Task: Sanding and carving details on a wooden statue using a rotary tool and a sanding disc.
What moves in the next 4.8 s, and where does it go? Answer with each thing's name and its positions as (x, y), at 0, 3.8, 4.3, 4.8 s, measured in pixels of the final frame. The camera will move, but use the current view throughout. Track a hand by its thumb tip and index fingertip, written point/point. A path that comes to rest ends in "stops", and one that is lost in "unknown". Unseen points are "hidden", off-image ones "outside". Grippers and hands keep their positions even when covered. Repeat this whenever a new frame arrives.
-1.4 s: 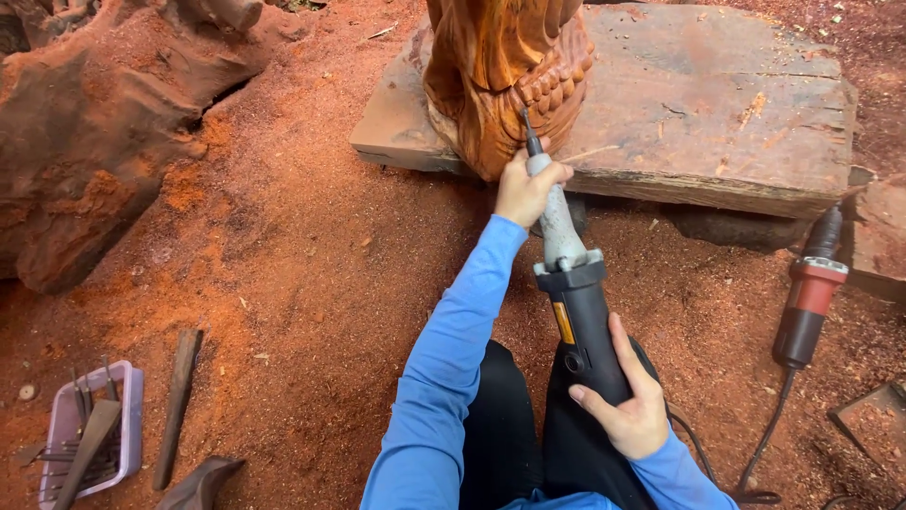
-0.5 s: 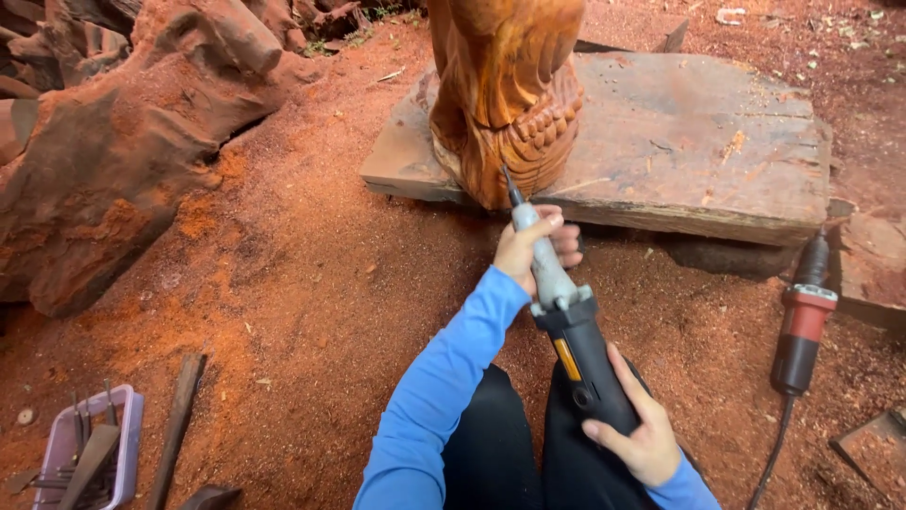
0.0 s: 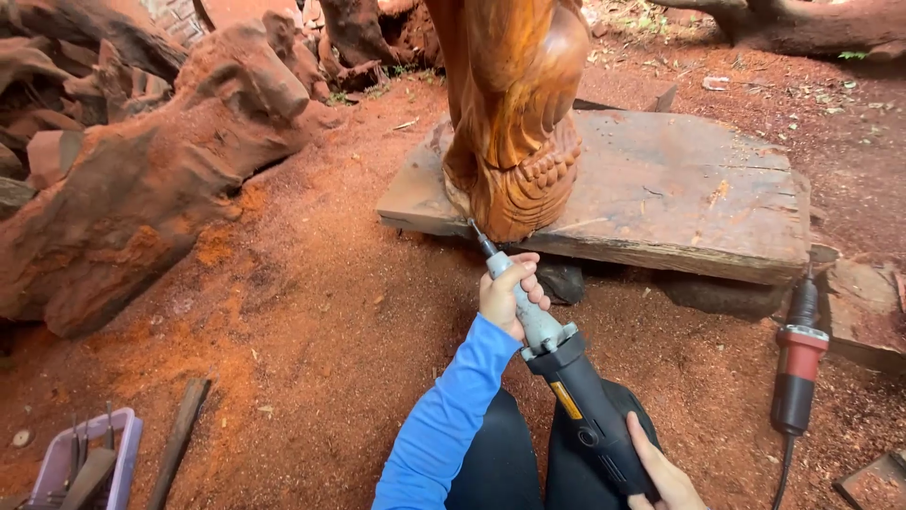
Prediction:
black rotary carving tool with silver neck and yellow label: (562, 366) (885, 293) stops
red and black grinder with sanding disc: (800, 354) (799, 342) (801, 343) (606, 347)
left hand: (534, 264)/(534, 258) (377, 468)/(389, 457) (612, 356)/(603, 340) (579, 289)/(591, 293)
right hand: (640, 489)/(630, 417) (760, 369)/(788, 377) (778, 366)/(776, 323) (621, 289)/(609, 310)

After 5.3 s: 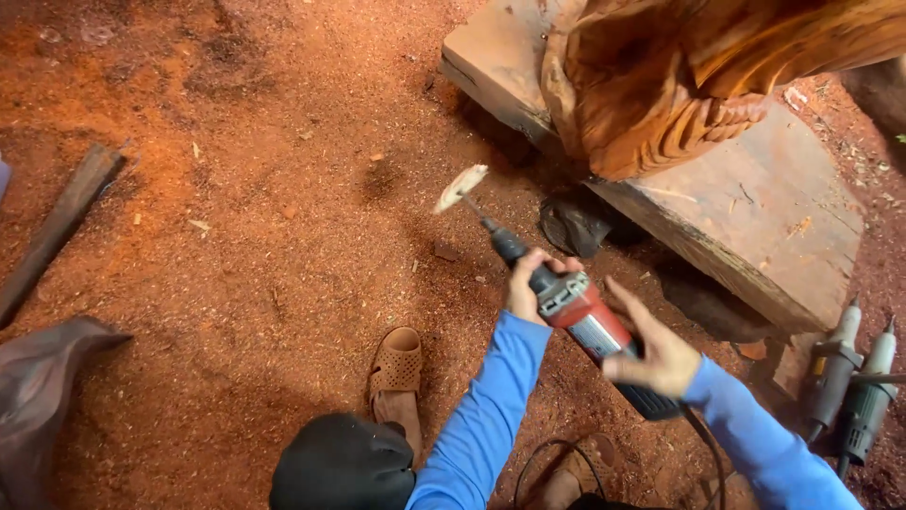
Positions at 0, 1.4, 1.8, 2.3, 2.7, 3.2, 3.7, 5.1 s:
red and black grinder with sanding disc: (579, 309) (755, 320) (816, 291) (810, 326) (789, 307) (757, 322) (745, 321) (778, 333)
left hand: (542, 252)/(549, 261) (744, 202)/(713, 162) (789, 150)/(774, 116) (831, 186)/(790, 106) (824, 170)/(774, 100) (767, 202)/(729, 132) (739, 208)/(703, 145) (761, 226)/(729, 177)
right hand: (594, 379)/(604, 286) (786, 463)/(814, 394) (867, 474)/(904, 383) (808, 478)/(862, 411) (780, 451)/(833, 392) (767, 460)/(805, 398) (760, 457)/(791, 395) (808, 472)/(832, 407)

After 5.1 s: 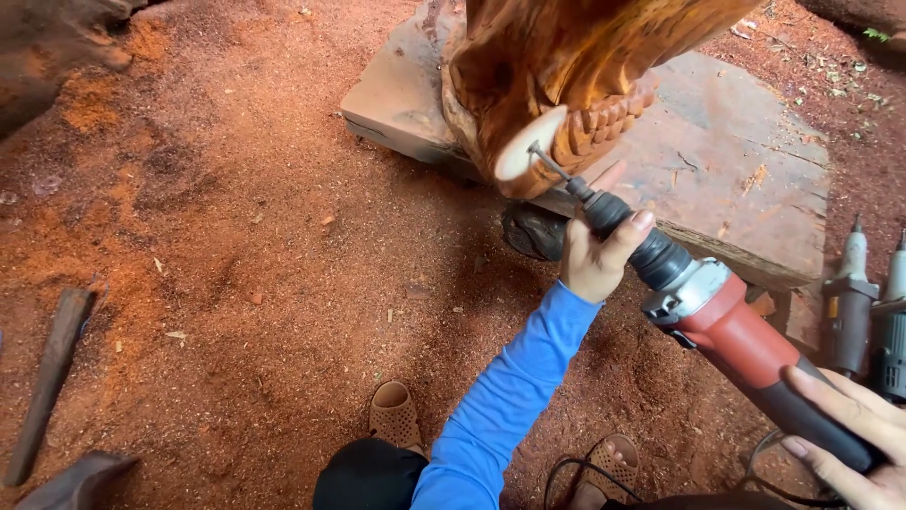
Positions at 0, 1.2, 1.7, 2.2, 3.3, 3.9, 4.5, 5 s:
red and black grinder with sanding disc: (711, 312) (714, 280) (706, 295) (679, 245) (592, 287) (575, 282) (596, 304) (597, 300)
left hand: (645, 217)/(618, 165) (675, 208)/(632, 161) (613, 229)/(611, 243) (577, 204)/(582, 208) (532, 225)/(542, 219) (528, 219)/(527, 227) (543, 246)/(554, 234) (541, 241)/(545, 245)
right hand: (790, 445)/(795, 372) (760, 369)/(762, 315) unknown

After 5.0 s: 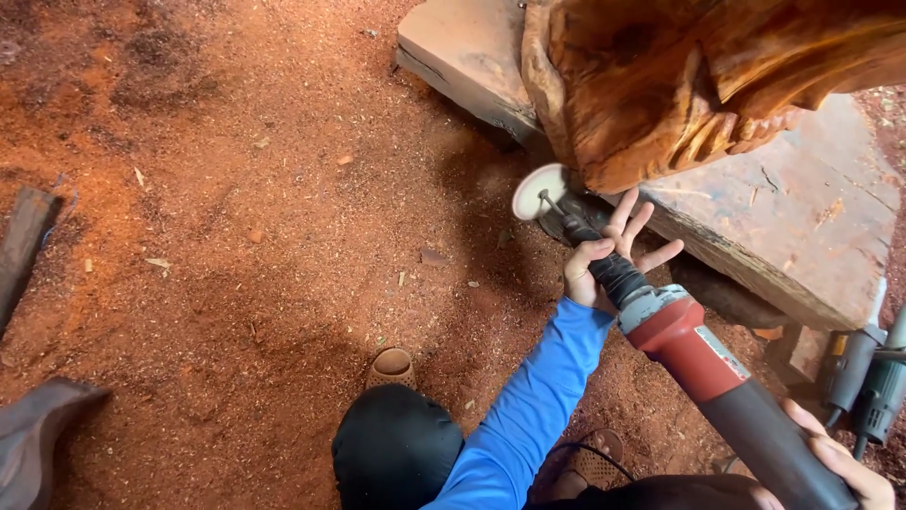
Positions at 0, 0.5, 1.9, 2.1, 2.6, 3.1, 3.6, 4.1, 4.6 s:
red and black grinder with sanding disc: (670, 329) (680, 340) (618, 289) (626, 297) (693, 355) (689, 345) (668, 314) (689, 344) (730, 374)
left hand: (612, 246)/(617, 253) (615, 253)/(635, 205) (558, 213)/(564, 207) (578, 220)/(574, 215) (646, 261)/(640, 201) (637, 259)/(658, 235) (618, 229)/(626, 226) (639, 244)/(651, 237) (680, 263)/(684, 276)
right hand: (762, 495)/(812, 440) (826, 454)/(797, 422) (687, 488)/(677, 457) (698, 417)/(723, 313) (757, 478)/(741, 386) (768, 476)/(742, 374) (742, 448)/(721, 347) (762, 480)/(740, 378) outside/(775, 409)

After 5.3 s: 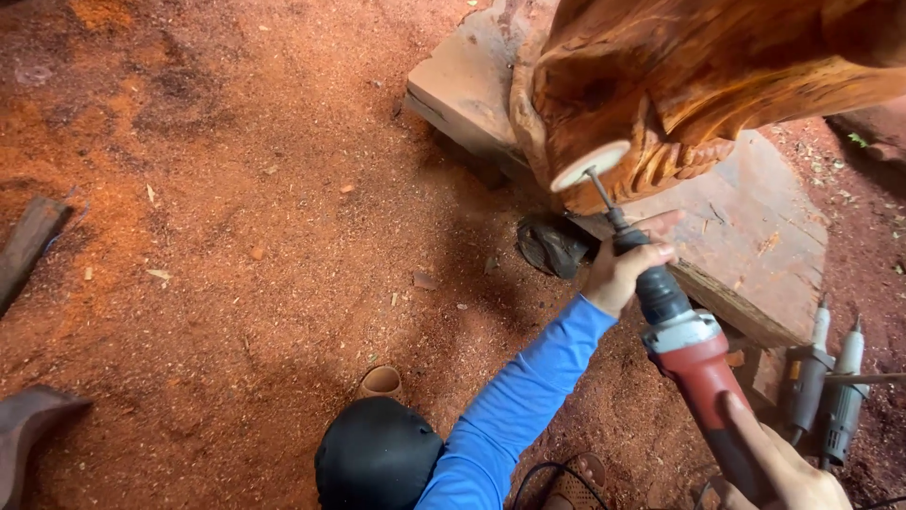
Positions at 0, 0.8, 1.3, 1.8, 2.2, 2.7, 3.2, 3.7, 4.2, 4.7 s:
red and black grinder with sanding disc: (694, 357) (644, 316) (618, 321) (593, 290) (610, 319) (628, 333) (595, 289) (572, 289) (554, 284) (546, 261)
left hand: (666, 250)/(681, 228) (605, 229)/(613, 239) (584, 241)/(596, 218) (567, 217)/(570, 235) (575, 248)/(596, 237) (591, 261)/(597, 272) (570, 212)/(583, 214) (567, 208)/(564, 220) (552, 210)/(555, 213) (547, 188)/(545, 197)
right hand: (720, 484)/(728, 393) (696, 437)/(681, 343) (667, 435)/(655, 347) (638, 395)/(627, 312) (657, 432)/(649, 349) (674, 448)/(666, 359) (631, 397)/(624, 312) (586, 394)/(596, 316) (570, 378)/(579, 306) (555, 357)/(569, 284)

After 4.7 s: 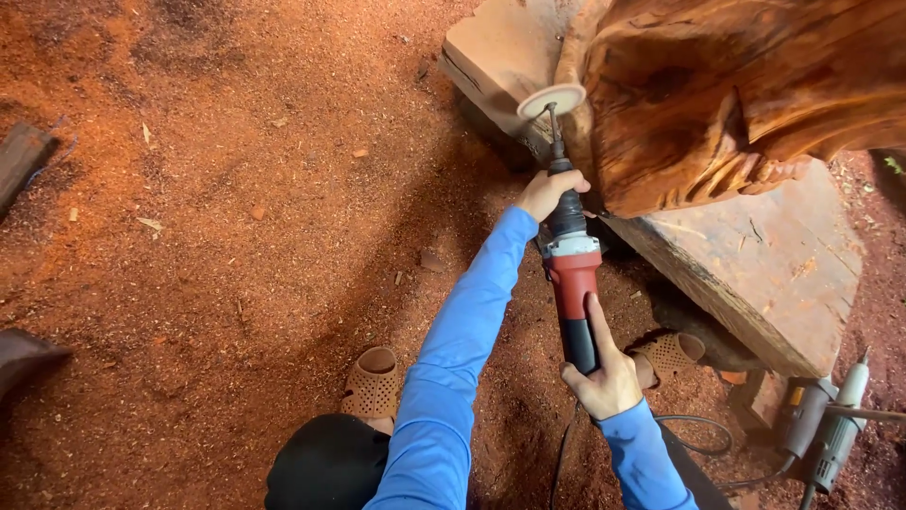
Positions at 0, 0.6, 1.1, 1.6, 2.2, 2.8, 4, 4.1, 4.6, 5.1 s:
red and black grinder with sanding disc: (573, 265) (575, 306) (587, 300) (594, 332) (629, 369) (586, 305) (687, 389) (701, 392) (747, 386) (809, 393)
left hand: (585, 185)/(580, 193) (588, 228)/(596, 237) (614, 216)/(613, 224) (605, 243)/(607, 246) (627, 274)/(631, 232) (591, 222)/(593, 218) (723, 278)/(737, 276) (738, 278)/(749, 279) (763, 266)/(770, 270) (798, 272)/(812, 245)
right hand: (570, 368)/(595, 293) (570, 411)/(596, 336) (568, 410)/(612, 335) (592, 444)/(622, 363) (643, 487)/(661, 400) (601, 418)/(614, 334) (667, 505)/(704, 429) (679, 508)/(718, 432) outside/(778, 431) outside/(854, 440)

